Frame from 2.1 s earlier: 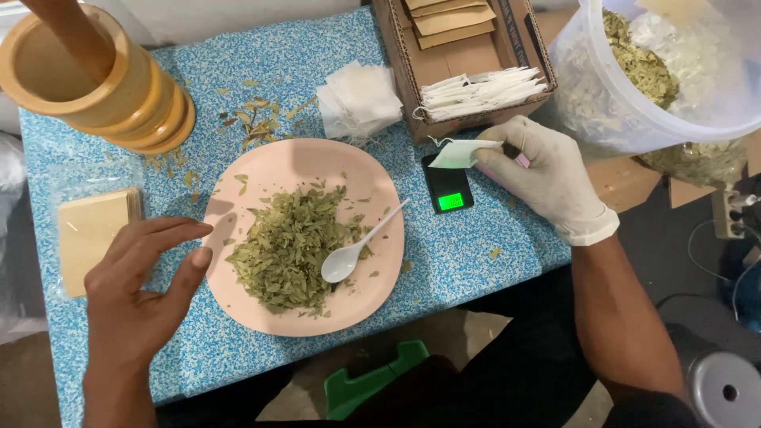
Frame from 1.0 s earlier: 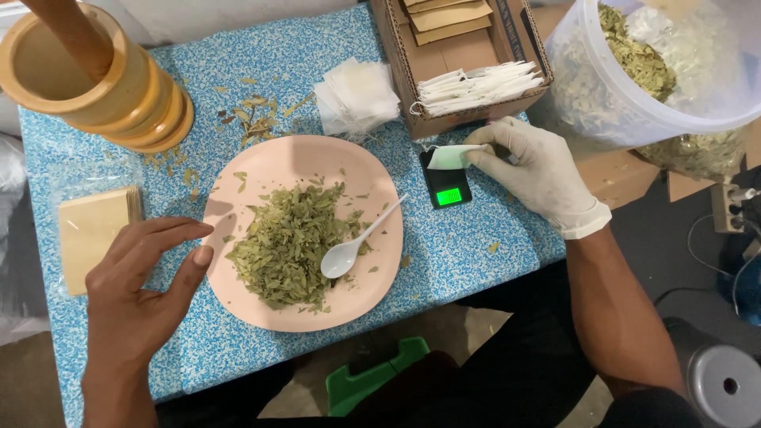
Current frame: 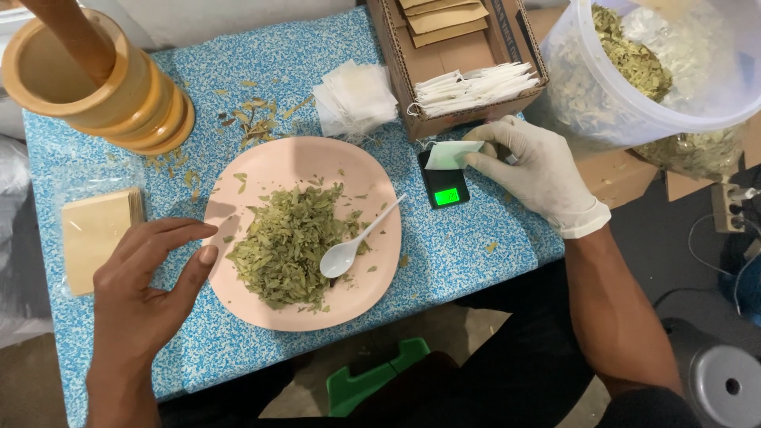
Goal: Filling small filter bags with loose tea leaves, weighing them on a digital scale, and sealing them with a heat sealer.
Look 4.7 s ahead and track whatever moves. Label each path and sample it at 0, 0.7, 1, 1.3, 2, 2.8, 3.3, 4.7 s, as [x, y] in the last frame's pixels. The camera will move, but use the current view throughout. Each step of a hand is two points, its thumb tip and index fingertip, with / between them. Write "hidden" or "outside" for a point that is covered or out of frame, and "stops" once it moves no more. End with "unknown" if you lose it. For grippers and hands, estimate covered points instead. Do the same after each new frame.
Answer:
white filter tea bag: [449, 156] [449, 156] [449, 155] [449, 155] [375, 194] [285, 233] [279, 235] [291, 236]
pink heat sealer: hidden hidden hidden hidden hidden [507, 170] [513, 169] [340, 216]
left hand: [211, 258]/[209, 234] [211, 259]/[210, 234] [212, 258]/[210, 234] [212, 257]/[211, 234] [312, 278]/[304, 245] [279, 263]/[259, 215] [278, 261]/[238, 208] [305, 252]/[265, 207]
right hand: [467, 159]/[466, 144] [466, 160]/[466, 145] [466, 160]/[466, 145] [466, 158]/[465, 145] [402, 182]/[400, 181] [492, 184]/[531, 178] [507, 191]/[530, 182] [338, 237]/[328, 210]

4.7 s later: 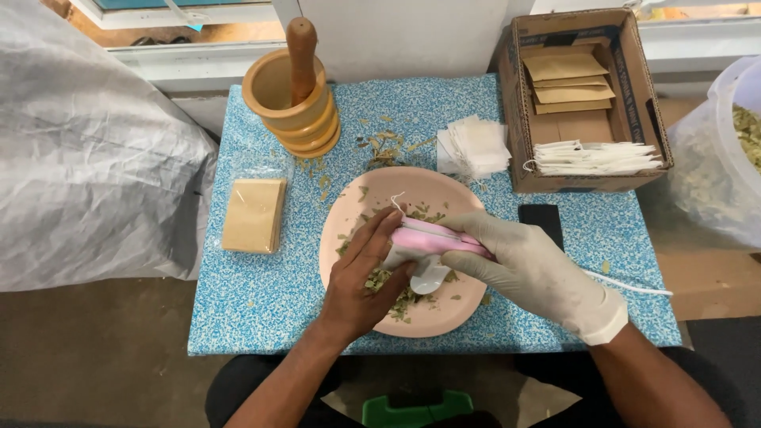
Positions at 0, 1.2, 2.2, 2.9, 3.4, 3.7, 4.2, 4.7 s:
white filter tea bag: [407, 247] [411, 263] [410, 260] [402, 255] [409, 246] [411, 242] [409, 244] [408, 248]
pink heat sealer: [449, 241] [433, 255] [433, 250] [434, 248] [441, 234] stops
left hand: [413, 264]/[398, 217] [402, 265]/[403, 235] [404, 264]/[402, 233] [404, 263]/[401, 232] [387, 245]/[406, 233] [376, 241]/[395, 219] [403, 259]/[405, 233] [399, 252]/[410, 237]
right hand: [446, 258]/[438, 235] [434, 275]/[428, 241] [431, 267]/[422, 235] [426, 272]/[415, 246] [434, 247]/[427, 224] [437, 239]/[427, 222] [438, 239]/[429, 214] [428, 247]/[425, 214]

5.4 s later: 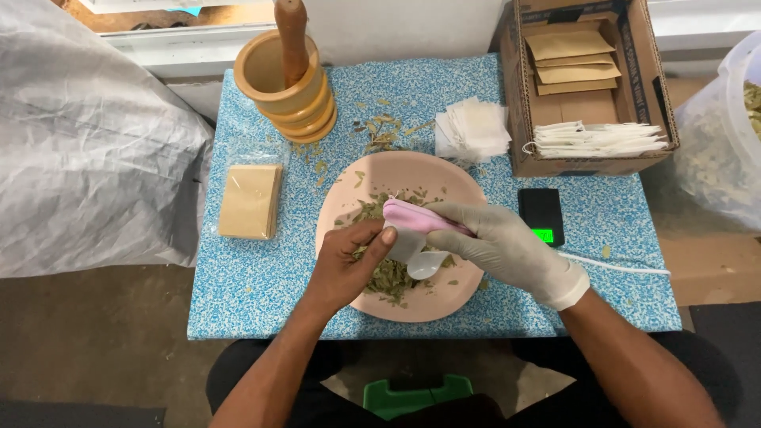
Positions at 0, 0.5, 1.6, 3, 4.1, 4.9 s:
white filter tea bag: [407, 241] [406, 241] [407, 242] [423, 206] [424, 209] [419, 192]
pink heat sealer: [430, 221] [431, 220] [431, 222] [449, 190] [447, 198] [501, 197]
left hand: [387, 226]/[408, 220] [390, 226]/[407, 221] [391, 231]/[404, 226] [418, 195]/[422, 196] [412, 199]/[425, 195] [405, 194]/[412, 193]
right hand: [423, 236]/[423, 205] [424, 235]/[427, 204] [423, 238]/[422, 206] [441, 211]/[441, 171] [447, 213]/[442, 183] [485, 213]/[493, 177]

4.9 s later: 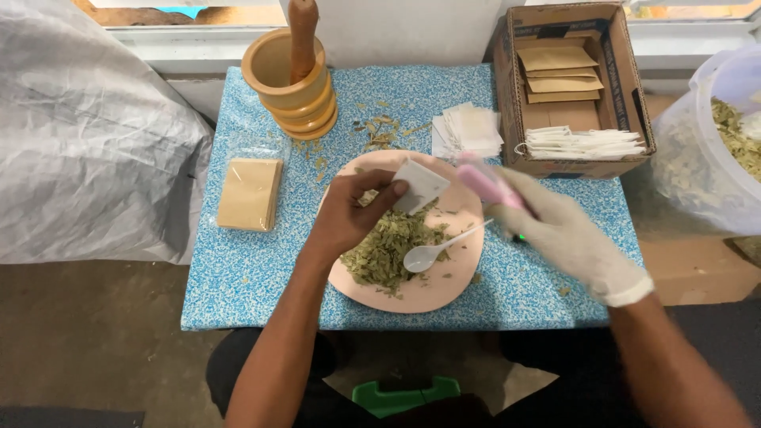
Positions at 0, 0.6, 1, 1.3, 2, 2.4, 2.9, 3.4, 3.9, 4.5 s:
white filter tea bag: [419, 185] [413, 181] [409, 182] [419, 195] [402, 201] [413, 203] [509, 114] [593, 119] [586, 133] [573, 133]
pink heat sealer: [496, 190] [596, 215] [590, 219] [598, 227] stops
left hand: [405, 186]/[411, 186] [393, 183]/[401, 186] [393, 185]/[400, 184] [405, 197]/[412, 202] [406, 202]/[415, 204] [405, 194]/[415, 203] [398, 192]/[407, 182] [387, 186]/[401, 175] stops
right hand: [481, 205]/[487, 174] [583, 228]/[600, 210] [576, 236]/[607, 216] [565, 212]/[567, 177] [432, 197]/[419, 152] [431, 200]/[408, 168] [535, 112]/[541, 70] [604, 107]/[603, 101] [593, 131]/[590, 133] [570, 124]/[581, 134]

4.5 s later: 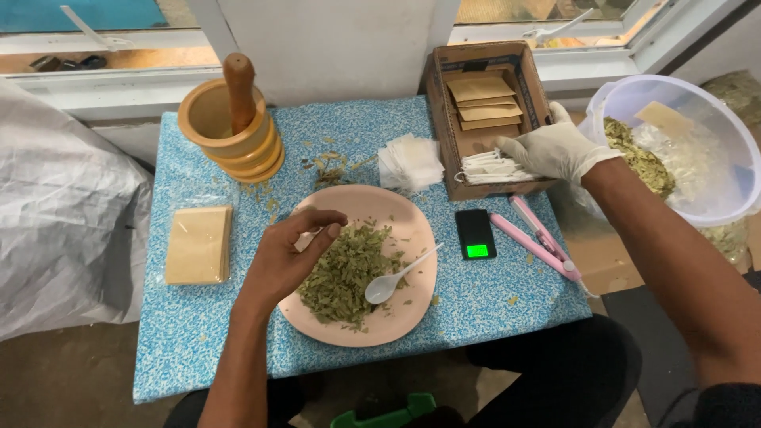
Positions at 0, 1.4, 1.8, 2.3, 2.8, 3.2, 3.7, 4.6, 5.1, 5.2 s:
white filter tea bag: hidden [415, 158] [419, 151] [360, 204] [364, 243] [365, 244] [353, 246] [350, 264] [341, 262] [330, 257]
left hand: [334, 224]/[346, 209] [297, 249]/[297, 241] [300, 246]/[299, 240] [365, 258]/[349, 218] [362, 251]/[358, 245] [365, 243]/[362, 237] [356, 243]/[355, 236] [370, 279]/[366, 236] [356, 279]/[361, 250] [341, 272]/[345, 242]
right hand: [497, 144]/[508, 150] [427, 169]/[432, 161] [431, 141]/[432, 136] [368, 221]/[376, 220] [352, 242]/[378, 259] [378, 237]/[383, 250] [380, 259]/[370, 240] [373, 267]/[361, 258] [377, 261]/[362, 247] [391, 247]/[379, 234]

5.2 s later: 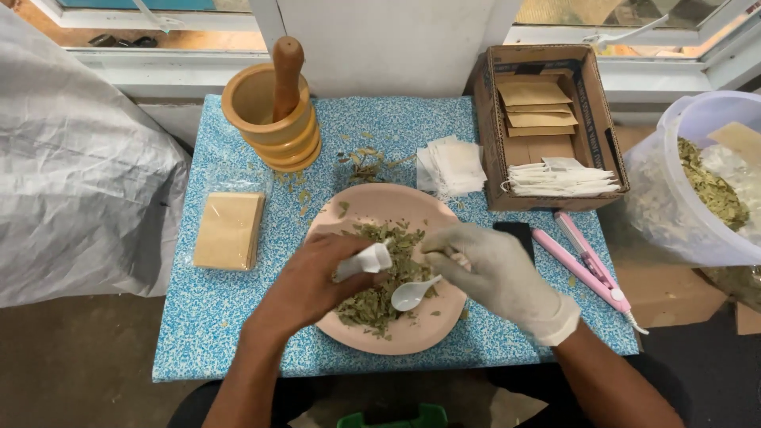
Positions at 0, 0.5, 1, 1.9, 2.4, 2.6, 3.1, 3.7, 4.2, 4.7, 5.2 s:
white filter tea bag: [365, 262] [328, 252] [330, 257] [336, 263] [336, 267] [333, 265] [342, 272] [359, 277] [372, 278] [372, 283] [375, 283]
white plastic spoon: [416, 291] [416, 292] [415, 289] [413, 263] [412, 257] [437, 256] [410, 277] [431, 255] [411, 261] [392, 273] [386, 274]
left hand: [376, 279]/[381, 248] [352, 268]/[347, 236] [355, 269]/[342, 245] [356, 279]/[345, 254] [355, 282]/[344, 257] [353, 282]/[340, 258] [361, 288]/[348, 267] [372, 298]/[362, 270] [389, 300]/[377, 271] [379, 304]/[386, 227] [396, 295]/[392, 212]
right hand: [429, 258]/[418, 243] [439, 287]/[453, 275] [440, 276]/[444, 272] [435, 257]/[432, 259] [438, 253]/[435, 247] [463, 250]/[460, 254] [431, 267]/[432, 270] [455, 250]/[451, 252] [434, 255]/[424, 248] [402, 250]/[414, 255] [411, 239]/[411, 247]

